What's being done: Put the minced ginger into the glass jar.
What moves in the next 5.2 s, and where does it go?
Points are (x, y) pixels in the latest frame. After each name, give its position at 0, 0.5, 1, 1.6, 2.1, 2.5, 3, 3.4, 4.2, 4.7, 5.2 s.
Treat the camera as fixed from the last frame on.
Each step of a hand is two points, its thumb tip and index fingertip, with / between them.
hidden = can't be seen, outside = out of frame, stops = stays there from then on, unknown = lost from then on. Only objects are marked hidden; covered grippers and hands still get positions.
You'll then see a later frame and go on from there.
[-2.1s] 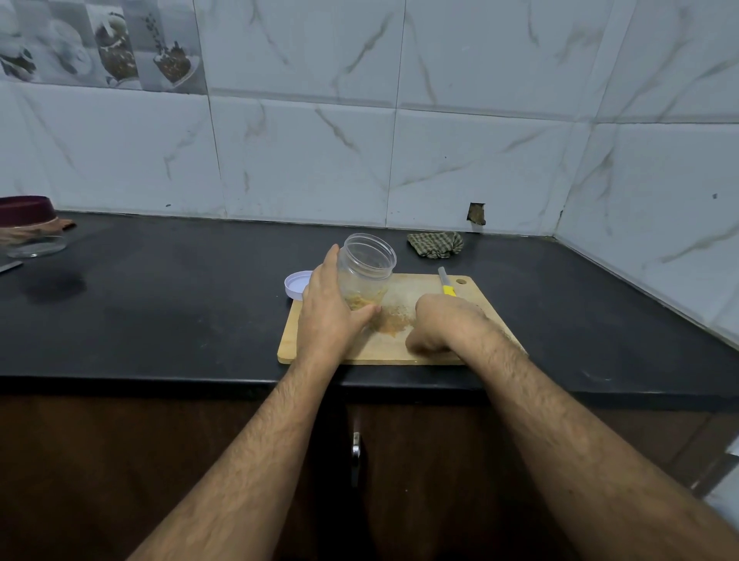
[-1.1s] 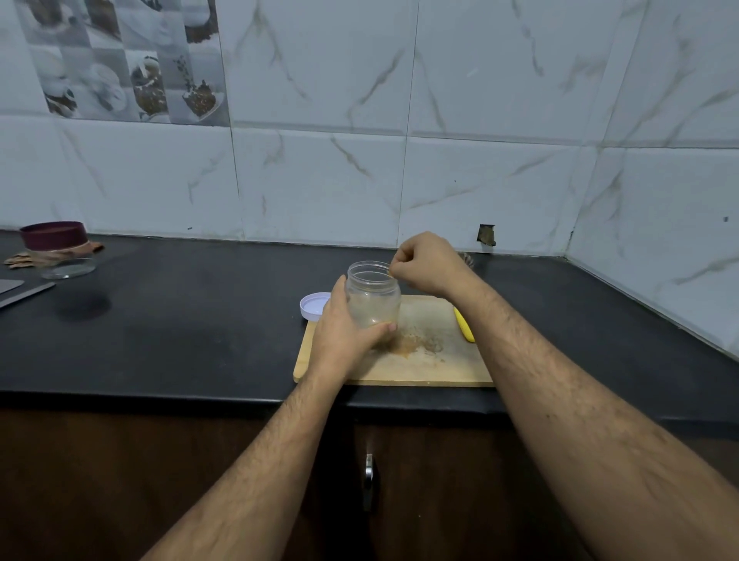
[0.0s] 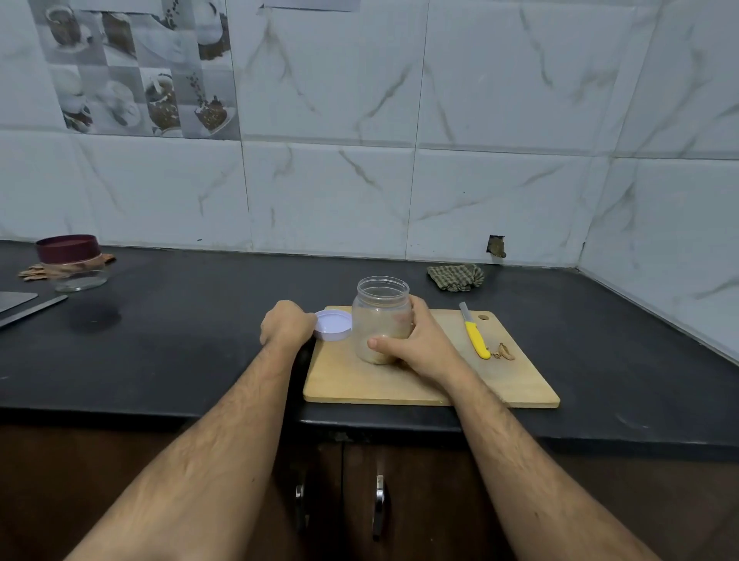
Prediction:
clear glass jar: (382, 320) (390, 322) (391, 326) (397, 329) (396, 330) (395, 332) (394, 334) (399, 344) (396, 334) (393, 330) (402, 293)
lavender jar lid: (331, 324) (340, 316) (392, 278) (409, 286) (412, 288) (408, 290) (408, 289) (411, 289) (406, 288) (403, 290) (404, 259)
left hand: (304, 326)/(304, 330) (326, 300)/(325, 304) (402, 288)/(402, 277) (427, 293)/(422, 276) (430, 308)/(433, 282) (430, 306)/(411, 265) (427, 297)/(416, 273) (433, 295)/(402, 280) (427, 295)/(402, 266) (426, 303)/(412, 267) (381, 293)/(383, 269)
right hand: (368, 346)/(391, 301) (377, 343)/(404, 297) (378, 344)/(405, 299) (385, 345)/(409, 302) (386, 347)/(404, 306) (387, 348)/(404, 306) (387, 348)/(404, 308) (384, 345)/(405, 307) (381, 344)/(406, 306) (382, 345)/(404, 314) (393, 308)/(414, 275)

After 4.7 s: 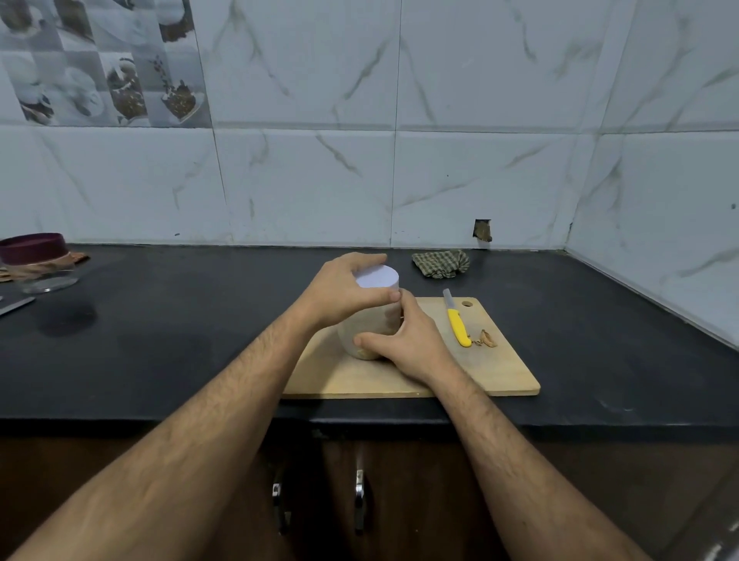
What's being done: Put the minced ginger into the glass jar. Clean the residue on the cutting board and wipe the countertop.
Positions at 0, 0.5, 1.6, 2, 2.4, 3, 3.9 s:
clear glass jar: (369, 320) (381, 283) (380, 262) stops
lavender jar lid: (376, 279) (380, 247) (381, 236) stops
yellow-handled knife: (456, 320) hidden (454, 317) (447, 293) (515, 307) (541, 322) outside
wooden cutting board: (405, 346) (405, 346) (405, 346) (405, 346) (402, 346) (413, 350) (613, 507)
ginger peel scraps: (485, 339) (485, 339) (485, 339) (485, 339) (485, 339) (504, 346) outside
minced ginger: hidden (384, 309) (387, 279) stops
left hand: (401, 291)/(387, 254) (358, 282)/(359, 258) (367, 307)/(349, 307) (334, 316)/(309, 317) (325, 322)/(297, 327) (335, 323)/(298, 330) (465, 430)/(462, 442)
right hand: (357, 337)/(381, 303) (370, 297)/(392, 262) (440, 306)/(458, 304) (451, 306)/(459, 307) (505, 314)/(509, 324) (528, 338)/(529, 345) outside

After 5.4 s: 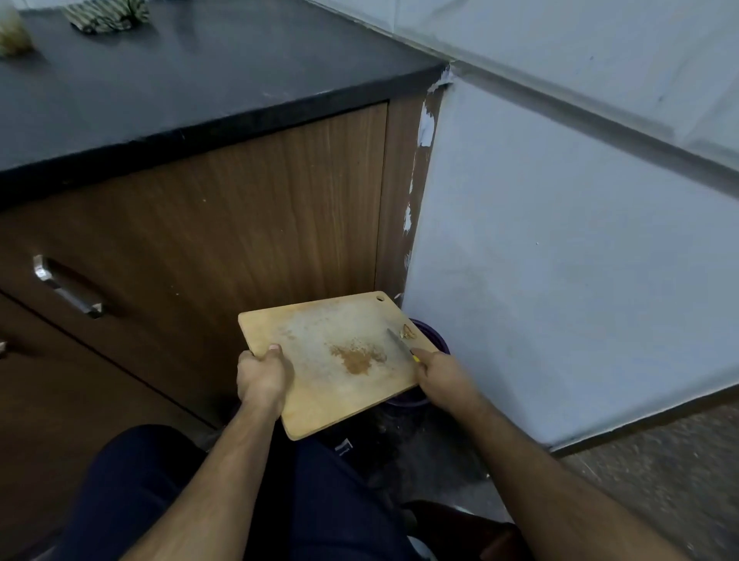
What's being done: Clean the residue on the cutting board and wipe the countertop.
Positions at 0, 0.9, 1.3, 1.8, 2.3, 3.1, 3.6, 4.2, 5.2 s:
yellow-handled knife: (412, 355) (434, 366) (433, 351) (432, 292) (417, 261) (117, 21) (110, 42) outside outside
wooden cutting board: (339, 355) (337, 361) (338, 356) (342, 326) (286, 283) outside outside (0, 110) (0, 110)
left hand: (269, 344)/(263, 354) (272, 346)/(260, 357) (272, 341)/(260, 352) (254, 306)/(253, 312) (142, 225)/(141, 233) outside outside outside outside
right hand: (420, 361)/(409, 346) (436, 371)/(429, 373) (440, 360)/(436, 364) (432, 296)/(439, 298) (419, 264)/(420, 263) (132, 33)/(154, 46) (150, 52)/(154, 62) (37, 1)/outside outside

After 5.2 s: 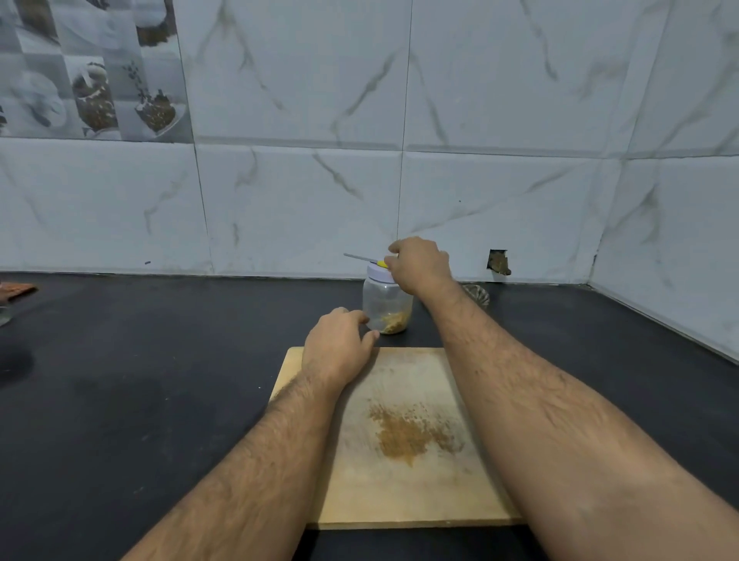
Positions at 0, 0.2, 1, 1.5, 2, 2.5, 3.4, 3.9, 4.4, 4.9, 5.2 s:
yellow-handled knife: (380, 264) (394, 259) (384, 318) (390, 320) (389, 260) stops
green checkered cloth: (473, 295) (473, 295) (473, 295) (473, 295) (473, 295) (473, 295) (460, 311) (402, 432) (329, 417) (321, 388) (313, 403)
left hand: (374, 326)/(367, 314) (375, 328)/(369, 319) (362, 306)/(364, 314) (365, 312)/(370, 312) (376, 335)/(378, 338) (376, 332)/(378, 340) (372, 324)/(374, 326) (322, 382)/(327, 387) (293, 416)/(304, 423) (278, 423)/(290, 415) (287, 415)/(296, 407)
right hand: (400, 252)/(395, 256) (450, 270)/(452, 257) (423, 312)/(420, 296) (398, 332)/(399, 332) (408, 263)/(406, 268) (455, 271)/(451, 264) (474, 317)/(478, 316) (384, 422)/(419, 405) (336, 422)/(338, 404) (332, 391)/(336, 386) (327, 400)/(330, 409)

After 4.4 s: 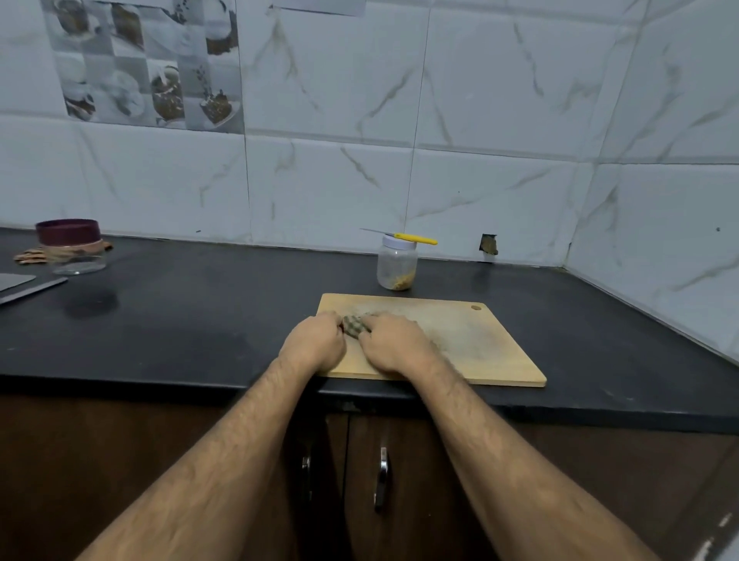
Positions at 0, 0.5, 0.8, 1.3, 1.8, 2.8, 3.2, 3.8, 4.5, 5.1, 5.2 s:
green checkered cloth: (358, 326) (339, 312) (338, 313) (354, 299) (378, 291) (465, 295) (449, 301) (497, 396) (460, 365) (452, 353) (437, 360)
left hand: (333, 326)/(339, 334) (323, 330)/(328, 330) (328, 326)/(332, 326) (343, 322)/(336, 330) (372, 329)/(357, 313) (382, 327)/(373, 315) (383, 325)/(374, 314) (373, 324)/(371, 318) (372, 323)/(372, 314) (371, 330)/(371, 316) (369, 327)/(367, 318)
right hand: (362, 329)/(362, 324) (357, 316)/(358, 317) (354, 321)/(354, 330) (377, 310)/(380, 317) (392, 308)/(392, 313) (467, 308)/(463, 312) (425, 305)/(422, 300) (432, 373)/(420, 370) (411, 343)/(401, 331) (386, 341)/(380, 336) (397, 338)/(390, 335)

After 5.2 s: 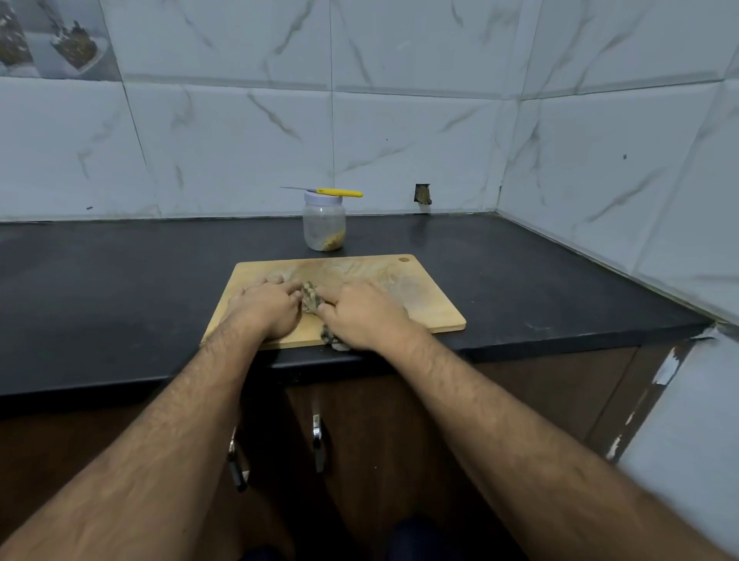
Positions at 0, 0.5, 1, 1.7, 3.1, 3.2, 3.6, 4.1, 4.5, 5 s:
wooden cutting board: (331, 297) (331, 297) (331, 297) (340, 303) (120, 284) (121, 284) (111, 288) stops
green checkered cloth: (326, 318) (402, 251) (400, 266) (452, 306) (250, 281) (249, 282) (216, 326) (189, 330) (242, 300) (250, 289)
left hand: (294, 293)/(295, 284) (298, 290)/(300, 280) (299, 287)/(298, 278) (271, 281)/(266, 278) outside outside (99, 262)/(107, 261) (158, 294)/(167, 296) (166, 291)/(166, 298) (212, 278)/(224, 279)
right hand: (321, 301)/(316, 298) (412, 251)/(403, 249) (407, 265)/(402, 268) (459, 278)/(463, 292) (230, 257)/(218, 263) (227, 258)/(215, 264) (183, 284)/(198, 259) (174, 340)/(201, 333) (242, 297)/(263, 281) (258, 281)/(260, 288)

